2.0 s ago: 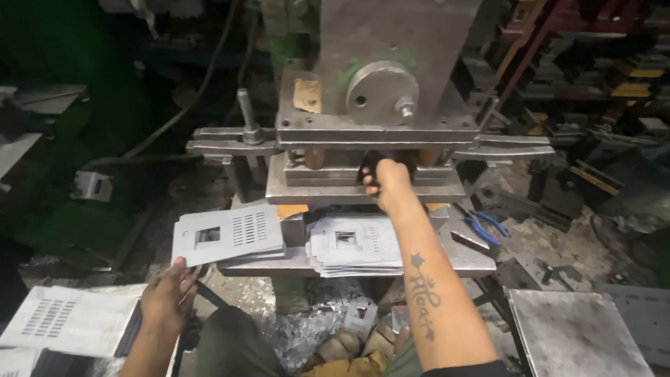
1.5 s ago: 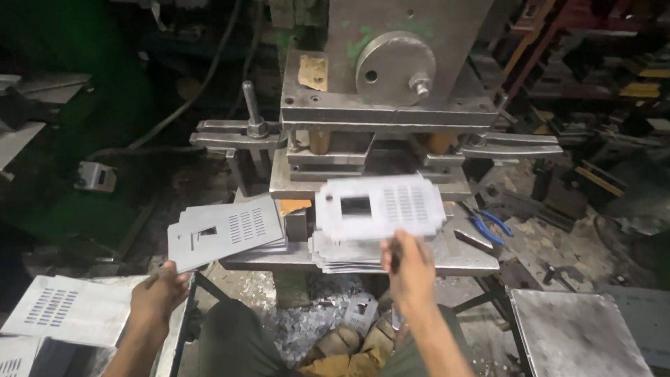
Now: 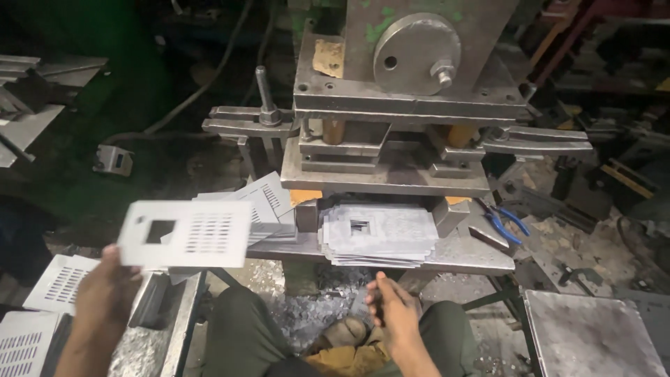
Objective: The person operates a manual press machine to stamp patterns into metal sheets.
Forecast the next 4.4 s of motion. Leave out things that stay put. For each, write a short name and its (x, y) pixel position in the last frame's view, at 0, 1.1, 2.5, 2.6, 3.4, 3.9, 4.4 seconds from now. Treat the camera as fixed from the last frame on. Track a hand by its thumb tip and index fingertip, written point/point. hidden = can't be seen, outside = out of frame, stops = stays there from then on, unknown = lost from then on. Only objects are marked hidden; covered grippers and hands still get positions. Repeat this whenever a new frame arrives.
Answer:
slotted grey metal sheet: (186, 232) (418, 145) (409, 225) stops
slotted grey metal sheet: (260, 201) (260, 201) (290, 212) (340, 201) (407, 142) stops
slotted grey metal sheet: hidden (232, 212) (232, 212) (232, 212) (232, 212) (232, 212) (246, 211)
left hand: (115, 250)/(135, 256) (213, 294)/(224, 290) (219, 232)/(232, 234) (263, 214)/(275, 216) (264, 256)/(281, 252) (203, 273)/(215, 270) (191, 252)/(203, 253)
right hand: (381, 277)/(371, 288) (405, 155)/(401, 152) (404, 252)/(393, 263) (399, 250)/(387, 259) (400, 150)/(391, 157) (404, 158)/(397, 155) (404, 157)/(396, 154)

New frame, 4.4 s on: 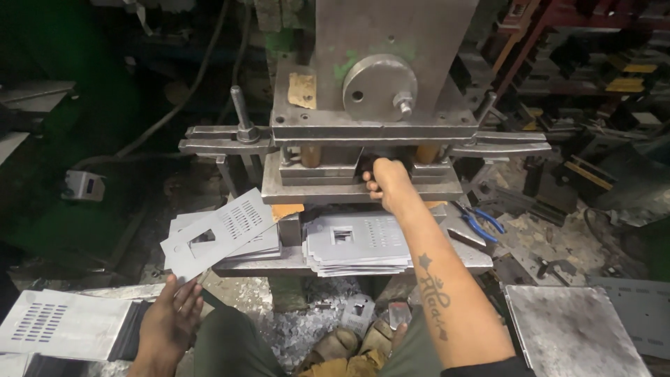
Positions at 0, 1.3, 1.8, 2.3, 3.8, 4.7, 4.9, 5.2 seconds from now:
slotted grey metal sheet: (375, 160) (357, 240) (357, 240) (357, 240) hidden hidden hidden hidden
slotted grey metal sheet: (219, 236) (364, 197) (381, 158) (376, 159) (355, 239) stops
slotted grey metal sheet: hidden (223, 235) (223, 235) (223, 235) (196, 242) (370, 165) (369, 165) (366, 191)
left hand: (169, 279)/(182, 279) (295, 203)/(308, 204) (264, 249)/(277, 244) (147, 258)/(153, 257) (128, 286)/(142, 283) (287, 252)/(297, 243) (277, 264)/(286, 260) (272, 276)/(281, 273)
right hand: (377, 170)/(369, 168) (370, 233)/(357, 233) (378, 168)/(369, 168) (380, 170)/(375, 163) (379, 269)/(375, 277) (376, 165)/(369, 169) (381, 162)/(377, 164) (379, 199)/(380, 206)

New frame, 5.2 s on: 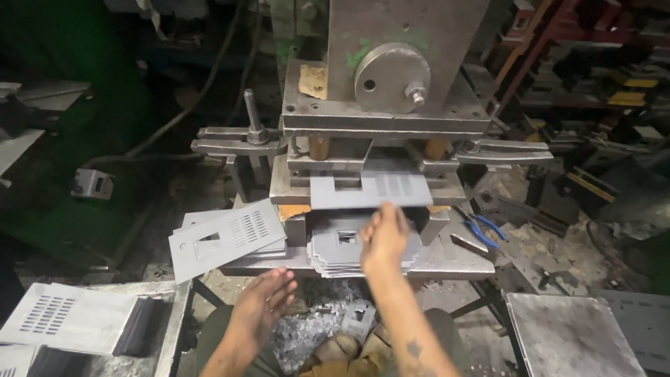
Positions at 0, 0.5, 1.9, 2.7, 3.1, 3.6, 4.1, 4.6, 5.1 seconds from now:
slotted grey metal sheet: (371, 191) (384, 159) (382, 168) (364, 239) (364, 239) (364, 239) (364, 239) (364, 239) hidden
slotted grey metal sheet: (227, 240) (227, 240) (224, 241) (333, 213) (385, 164) (382, 160) (380, 162) (380, 161) (373, 240)
left hand: (275, 274)/(285, 272) (266, 295)/(273, 292) (163, 272)/(170, 279) (261, 228)/(272, 227) (312, 200)/(329, 205) (190, 316)/(202, 311) (168, 263)/(172, 270) (174, 269)/(180, 271) (154, 272)/(167, 273)
right hand: (383, 199)/(383, 206) (386, 168)/(385, 162) (389, 173)/(387, 175) (379, 258)/(372, 263) (381, 172)/(373, 176) (383, 170)/(378, 164) (382, 170)/(378, 164) (383, 167)/(377, 160) (394, 262)/(388, 266)

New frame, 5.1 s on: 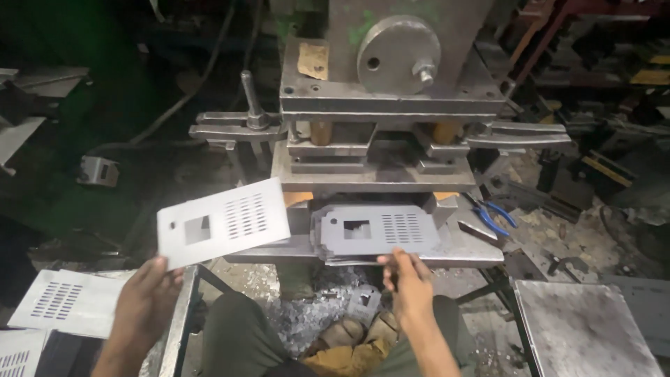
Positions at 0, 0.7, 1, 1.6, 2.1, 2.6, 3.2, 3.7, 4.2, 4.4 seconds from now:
slotted grey metal sheet: (223, 222) (390, 161) (393, 144) (393, 144) (392, 147) (367, 175) (369, 234) (361, 233) stops
slotted grey metal sheet: hidden (234, 218) (234, 218) (234, 218) (234, 218) (230, 221) (236, 226) (216, 223) (226, 227) (228, 228)
left hand: (159, 261)/(172, 261) (294, 195)/(310, 199) (244, 251)/(255, 251) (149, 253)/(157, 251) (186, 247)/(188, 251) (174, 238)/(176, 245) (184, 263)/(188, 263) (174, 253)/(178, 258) (194, 256)/(203, 265) (185, 263)/(203, 268)
right hand: (400, 251)/(394, 255) (385, 166)/(377, 168) (388, 154)/(381, 151) (386, 153)/(383, 151) (392, 157)/(387, 149) (396, 189)/(394, 192) (398, 251)/(390, 264) (387, 274)/(380, 286) (386, 287)/(378, 298) (387, 288)/(379, 299)

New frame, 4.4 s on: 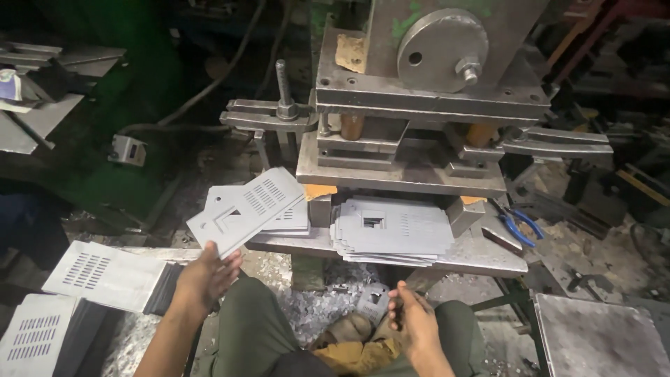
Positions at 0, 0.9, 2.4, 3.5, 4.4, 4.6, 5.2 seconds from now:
slotted grey metal sheet: (249, 213) (398, 194) (420, 148) (393, 225) stops
slotted grey metal sheet: hidden (243, 216) (237, 215) (400, 176) (417, 142) stops
left hand: (205, 244)/(221, 250) (326, 198)/(334, 202) (176, 254)/(195, 256) (337, 175)/(345, 181) (226, 276)/(233, 277) (196, 264)/(223, 266) (201, 251)/(211, 256)
right hand: (402, 286)/(393, 297) (389, 234)/(382, 228) (420, 153)/(414, 146) (403, 208)/(391, 206) (412, 151)/(409, 148) stops

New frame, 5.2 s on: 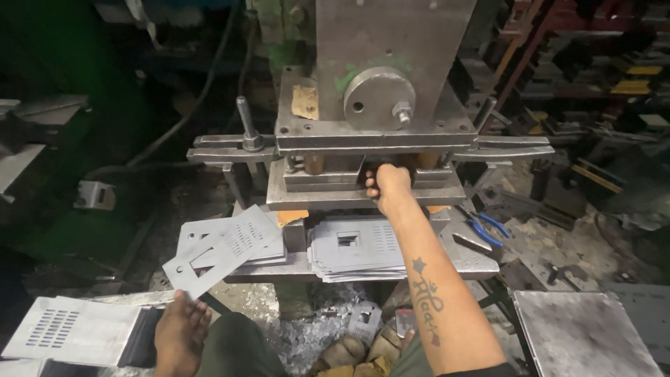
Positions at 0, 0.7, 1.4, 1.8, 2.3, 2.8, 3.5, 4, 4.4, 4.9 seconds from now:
slotted grey metal sheet: (380, 165) (367, 242) (354, 245) (354, 245) (353, 249) (356, 257) (261, 277) (239, 275) (248, 272) (254, 268)
slotted grey metal sheet: (222, 251) (179, 260) (392, 193) (404, 192) (404, 192) (405, 208) (399, 272) (360, 287) (373, 288) (370, 250)
left hand: (179, 294)/(191, 299) (120, 304)/(137, 303) (316, 199)/(330, 200) (272, 248)/(283, 245) (318, 260)/(304, 269) (321, 288)/(327, 292) (205, 319)/(214, 309) (181, 323)/(189, 312) (191, 318)/(201, 306) (195, 312)/(205, 300)
right hand: (379, 174)/(374, 169) (390, 262)/(386, 265) (376, 215)/(366, 216) (384, 199)/(373, 207) (397, 215)/(385, 222) (442, 230)/(433, 229) (446, 284)/(434, 282) (402, 292)/(392, 294) (417, 298)/(406, 301) (413, 260)/(403, 268)

